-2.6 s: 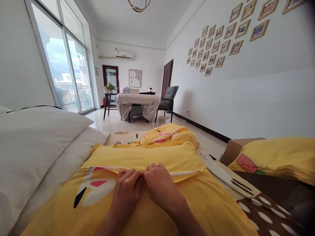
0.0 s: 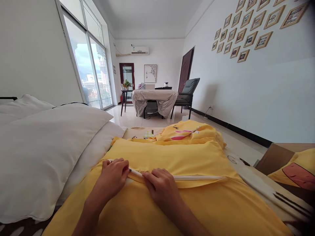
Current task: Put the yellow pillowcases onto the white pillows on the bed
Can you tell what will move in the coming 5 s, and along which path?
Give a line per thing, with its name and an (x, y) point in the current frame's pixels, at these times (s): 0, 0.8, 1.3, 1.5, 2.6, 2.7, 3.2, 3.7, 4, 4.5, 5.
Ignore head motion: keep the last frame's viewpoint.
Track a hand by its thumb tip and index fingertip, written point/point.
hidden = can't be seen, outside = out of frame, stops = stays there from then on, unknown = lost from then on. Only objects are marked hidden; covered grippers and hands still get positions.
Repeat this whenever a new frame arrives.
pillow in yellow rabbit-print pillowcase: (165, 187) (166, 186) (169, 185) (172, 184) (172, 183) (172, 183) (172, 184) (172, 183) (172, 183) (171, 183) (165, 184)
left hand: (127, 167)/(126, 176) (122, 166)/(118, 174) (113, 164)/(113, 170) (111, 164)/(112, 169) (109, 162)/(107, 168) (106, 162)/(105, 168) (102, 161)/(100, 166) (101, 159)/(101, 164) (100, 157)/(102, 160) (104, 160)/(108, 158) (106, 157)/(104, 161)
right hand: (147, 176)/(143, 178) (129, 170)/(125, 172) (128, 171)/(121, 168) (129, 171)/(121, 169) (129, 172)/(122, 171) (129, 172)/(122, 171) (129, 171)/(122, 172) (129, 172)/(122, 172) (129, 172)/(122, 172) (132, 170)/(128, 167) (139, 165)/(137, 160)

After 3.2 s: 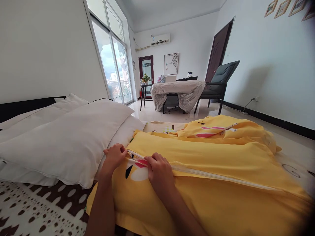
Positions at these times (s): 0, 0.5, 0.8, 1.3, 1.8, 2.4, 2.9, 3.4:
pillow in yellow rabbit-print pillowcase: (198, 184) (198, 183) (198, 183) (197, 183) (190, 183) (173, 187) (184, 193) (204, 158)
left hand: (126, 150)/(125, 155) (126, 149)/(125, 152) (125, 147)/(126, 150) (128, 150)/(131, 148) (130, 147)/(128, 151) (125, 140)/(121, 150) unknown
right hand: (150, 163)/(144, 162) (151, 164)/(144, 162) (150, 164)/(144, 163) (154, 162)/(150, 159) (161, 159)/(158, 154) (243, 183)/(238, 179) (310, 194)/(312, 208) outside

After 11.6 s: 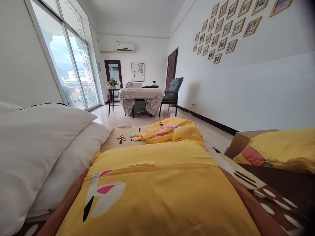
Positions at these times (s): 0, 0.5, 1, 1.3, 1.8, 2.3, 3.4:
pillow in yellow rabbit-print pillowcase: (155, 184) (157, 177) (154, 180) (148, 179) (145, 183) (152, 183) (150, 181)
left hand: (88, 169)/(95, 174) (91, 150)/(92, 156) (101, 156)/(101, 162) (110, 164)/(114, 153) (126, 186)/(132, 166) unknown

